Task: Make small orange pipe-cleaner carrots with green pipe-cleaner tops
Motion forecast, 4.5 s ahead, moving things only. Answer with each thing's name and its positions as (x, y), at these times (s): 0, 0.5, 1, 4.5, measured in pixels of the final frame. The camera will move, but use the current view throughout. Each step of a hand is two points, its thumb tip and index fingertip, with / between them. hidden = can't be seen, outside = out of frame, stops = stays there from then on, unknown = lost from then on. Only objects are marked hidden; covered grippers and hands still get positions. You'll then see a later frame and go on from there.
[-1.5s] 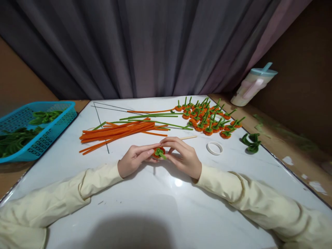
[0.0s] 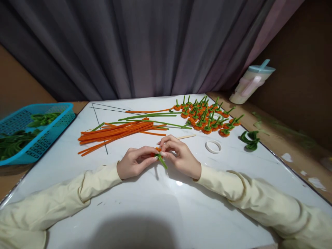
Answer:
orange pipe-cleaner carrot with green top: (160, 154) (160, 154) (156, 147) hidden
left hand: (155, 159)/(160, 154) (156, 157)/(158, 155) (155, 143)/(156, 142) (137, 154)/(148, 155)
right hand: (161, 152)/(164, 156) (162, 151)/(164, 156) (162, 148)/(159, 141) unknown

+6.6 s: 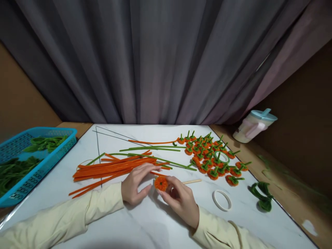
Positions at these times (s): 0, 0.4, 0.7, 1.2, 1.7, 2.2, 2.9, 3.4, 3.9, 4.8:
orange pipe-cleaner carrot with green top: (161, 183) (160, 183) (158, 181) (157, 183) (157, 184) (148, 182) (155, 181) stops
left hand: (152, 186)/(161, 171) (157, 192)/(164, 177) (159, 190)/(162, 176) (160, 191)/(162, 177) (160, 193)/(162, 179) (149, 187)/(152, 173) (155, 186)/(156, 183) (154, 187)/(157, 185) stops
right hand: (159, 192)/(162, 181) (164, 189)/(165, 184) (163, 186)/(165, 186) (163, 181)/(165, 183) (161, 182)/(163, 185) (163, 176)/(166, 182) (159, 185)/(155, 182) (159, 184)/(156, 183) (159, 185)/(160, 191) (161, 184)/(158, 184)

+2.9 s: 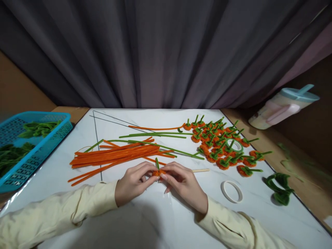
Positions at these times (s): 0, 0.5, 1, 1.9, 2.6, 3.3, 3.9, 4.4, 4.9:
right hand: (162, 177)/(158, 173) (162, 175)/(159, 173) (162, 177)/(163, 183) (165, 175)/(161, 175) (165, 178)/(158, 176) (167, 179)/(158, 175) (165, 175)/(160, 173) (166, 174)/(161, 172) (164, 175)/(162, 165)

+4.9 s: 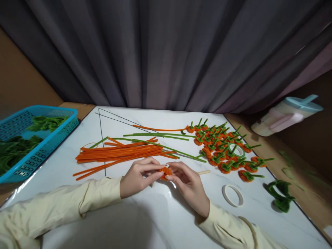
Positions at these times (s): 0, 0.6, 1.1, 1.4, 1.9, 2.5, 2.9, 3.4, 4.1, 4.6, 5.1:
orange pipe-cleaner carrot with green top: (165, 172) (164, 187) (164, 187) (165, 185) (170, 178) (169, 179) (169, 177) (169, 176) (169, 177) (169, 176) (172, 168)
left hand: (161, 174)/(167, 170) (168, 184)/(167, 183) (165, 200)/(168, 185) (166, 193)/(167, 184) (160, 178)/(167, 173) (161, 176)/(163, 173) (160, 176)/(168, 171) (159, 178)/(166, 176) (160, 177)/(166, 176) (158, 181)/(168, 182) (168, 181)/(168, 180)
right hand: (168, 174)/(167, 165) (161, 197)/(161, 177) (167, 195)/(161, 181) (162, 200)/(162, 178) (167, 187)/(170, 173) (167, 186)/(168, 174) (167, 183)/(169, 172) (168, 181)/(168, 172) (170, 181)/(168, 173) (172, 180)/(168, 173) (177, 168)/(173, 161)

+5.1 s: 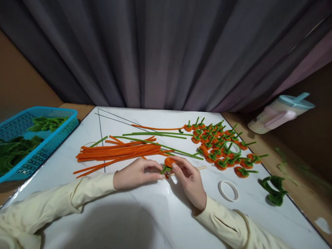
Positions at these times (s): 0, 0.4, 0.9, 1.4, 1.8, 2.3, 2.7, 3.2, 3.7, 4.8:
orange pipe-cleaner carrot with green top: (168, 165) (165, 170) (165, 168) (161, 174) (160, 176) (162, 185) (166, 172) (162, 177) (164, 173) (164, 165)
left hand: (164, 176)/(165, 176) (164, 175)/(161, 181) (163, 168)/(161, 174) (160, 169)/(152, 178) (161, 169)/(153, 179) (159, 183)/(153, 189) (161, 160)/(164, 168) (165, 183)/(169, 175) (161, 178)/(166, 166) (162, 166)/(165, 160)
right hand: (173, 164)/(169, 158) (165, 175)/(161, 164) (169, 170)/(163, 162) (167, 168)/(166, 170) (164, 170)/(162, 176) (162, 175)/(166, 183) (174, 174)/(167, 177) (173, 182)/(162, 178) (168, 179)/(169, 162) (169, 173)/(169, 162)

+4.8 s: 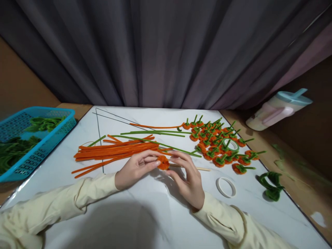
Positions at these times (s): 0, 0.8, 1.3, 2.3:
orange pipe-cleaner carrot with green top: (163, 163) (160, 178) (158, 179) (169, 189)
left hand: (160, 164)/(164, 158) (162, 185)/(162, 183) (163, 189)/(164, 184) (168, 193)/(176, 186)
right hand: (168, 171)/(168, 160) (165, 183)/(160, 181) (166, 183)/(160, 183) outside

